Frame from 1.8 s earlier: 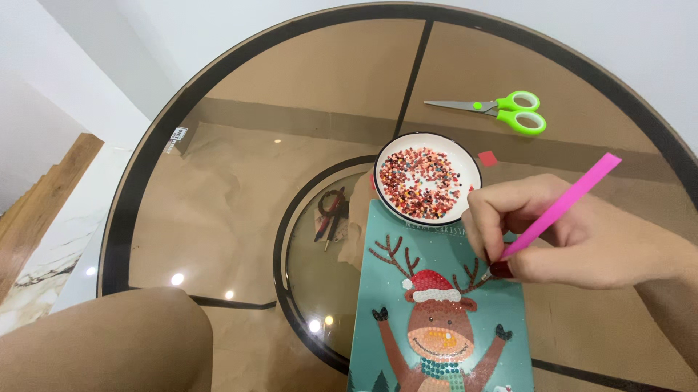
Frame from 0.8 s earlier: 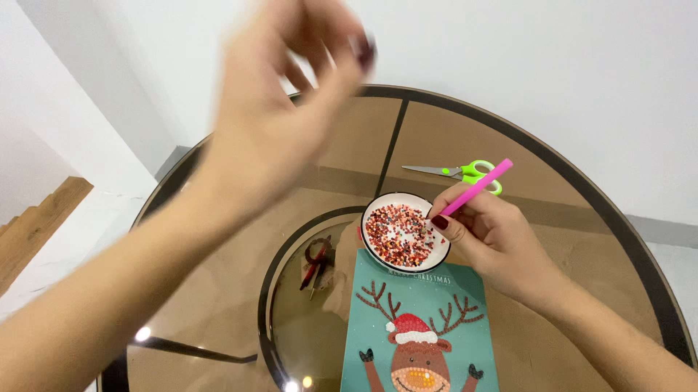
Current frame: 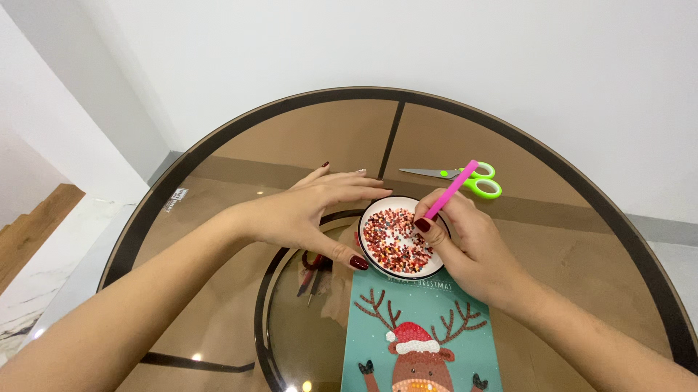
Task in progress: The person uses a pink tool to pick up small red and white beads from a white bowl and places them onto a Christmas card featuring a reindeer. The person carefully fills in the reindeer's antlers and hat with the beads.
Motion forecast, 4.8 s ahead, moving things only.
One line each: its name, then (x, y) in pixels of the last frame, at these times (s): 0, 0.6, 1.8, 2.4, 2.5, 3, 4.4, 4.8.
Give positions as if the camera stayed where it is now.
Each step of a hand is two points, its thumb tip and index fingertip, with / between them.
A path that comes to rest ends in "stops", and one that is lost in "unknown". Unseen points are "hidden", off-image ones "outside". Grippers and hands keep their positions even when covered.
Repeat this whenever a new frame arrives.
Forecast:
pink bead applicator pen: (447, 195) (450, 198) (463, 176) (468, 176) (471, 174) (480, 172) (469, 187) (463, 200)
left hand: (364, 274)/(387, 194) (375, 247)/(381, 152) (142, 364)/(79, 98) (165, 311)/(149, 209) (154, 318)/(137, 223) (132, 300)/(122, 237) (371, 187)/(366, 157) (373, 285)/(378, 189)
right hand: (423, 219)/(414, 220) (421, 222)/(417, 221) (432, 199)/(432, 205) (440, 195)/(437, 201) (441, 193)/(440, 199) (447, 191)/(448, 200) (439, 221)/(441, 208) (436, 230)/(437, 223)

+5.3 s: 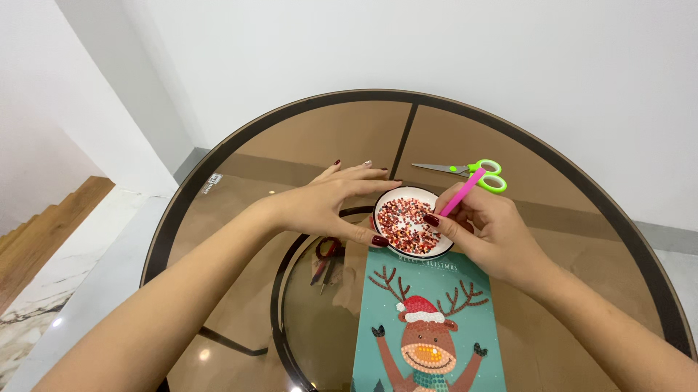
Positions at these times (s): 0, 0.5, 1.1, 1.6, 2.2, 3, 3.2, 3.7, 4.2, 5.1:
pink bead applicator pen: (457, 198) (458, 185) (445, 194) (438, 196) (450, 195) (458, 265) (459, 265) (459, 267) (459, 269) (499, 189)
right hand: (432, 219)/(432, 214) (431, 204)/(429, 199) (420, 213)/(416, 211) (417, 218)/(413, 213) (426, 217)/(420, 213) (431, 292)/(447, 299) (429, 291)/(448, 301) (429, 293)/(447, 300) (430, 293)/(448, 300) (469, 214)/(461, 220)

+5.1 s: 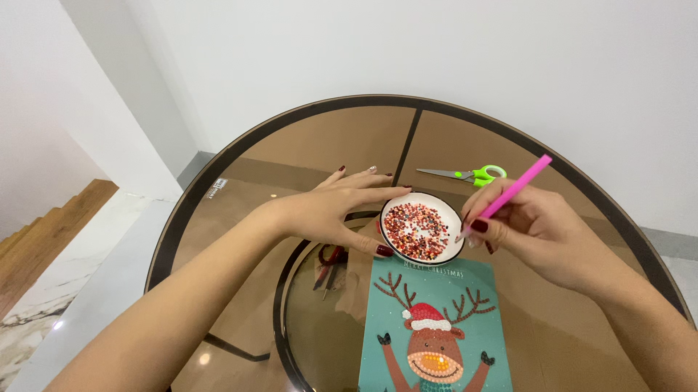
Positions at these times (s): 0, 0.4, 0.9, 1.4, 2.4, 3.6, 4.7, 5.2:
pink bead applicator pen: (506, 196) (469, 195) (460, 205) (489, 185) (475, 187) (476, 233) (461, 271) (462, 271)
left hand: (385, 255)/(409, 192) (390, 260)/(407, 190) (392, 260)/(406, 191) (422, 281)/(422, 179) (419, 274)/(419, 175) (410, 278)/(416, 177) (402, 279)/(417, 183) (402, 281)/(418, 182)
right hand: (476, 221)/(467, 227) (444, 221)/(438, 214) (440, 227)/(434, 226) (459, 205)/(455, 200) (450, 204)/(448, 203) (446, 260)/(444, 264) (430, 298)/(445, 308) (429, 298)/(447, 307)

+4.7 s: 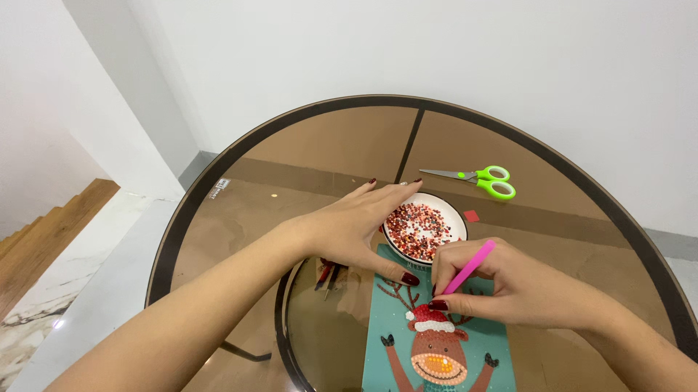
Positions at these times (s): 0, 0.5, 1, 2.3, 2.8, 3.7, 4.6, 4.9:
pink bead applicator pen: (465, 272) (465, 272) (472, 262) (483, 313) (484, 312) (486, 174) (442, 178) (440, 181)
right hand: (433, 299)/(448, 309) (433, 299)/(450, 308) (444, 292)/(447, 299) (434, 305)/(431, 314) (436, 304)/(431, 317) (455, 201)/(448, 201) (423, 202)/(422, 201) (423, 202)/(420, 201)

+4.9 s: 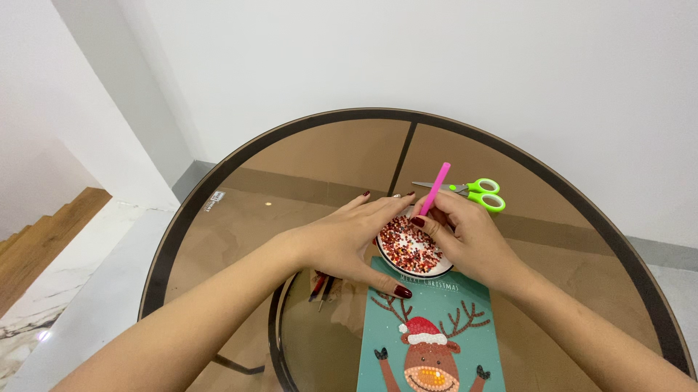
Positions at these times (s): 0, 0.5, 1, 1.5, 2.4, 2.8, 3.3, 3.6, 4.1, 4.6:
pink bead applicator pen: (432, 194) (453, 209) (463, 286) (460, 286) (459, 290) (475, 268) (460, 200) (456, 196) (449, 200) (461, 197)
right hand: (416, 214)/(413, 213) (425, 242)/(418, 240) (426, 313)/(444, 321) (421, 314)/(440, 322) (419, 319)/(439, 321) (439, 298)/(445, 306) (432, 224)/(427, 219) stops

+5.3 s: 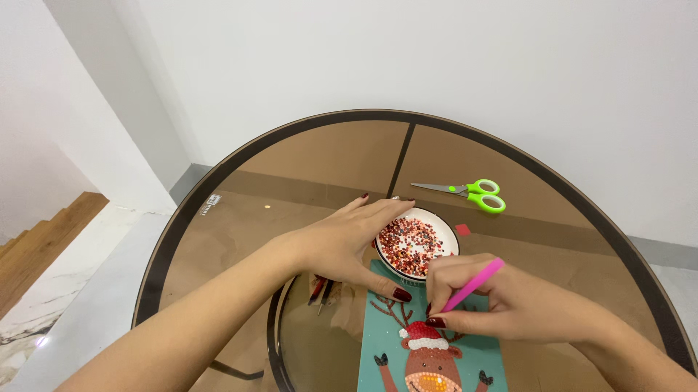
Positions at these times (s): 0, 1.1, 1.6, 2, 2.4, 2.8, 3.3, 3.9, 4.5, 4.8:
pink bead applicator pen: (469, 289) (458, 299) (458, 298) (457, 299) (488, 205) (454, 199) (446, 208) stops
right hand: (432, 315)/(446, 328) (417, 326)/(437, 333) (420, 325)/(436, 335) (420, 324)/(439, 333) (449, 238)/(441, 237) (425, 223)/(420, 218) (427, 230)/(422, 230) (424, 230)/(420, 230) (425, 237)/(426, 239) (427, 234)/(426, 234)

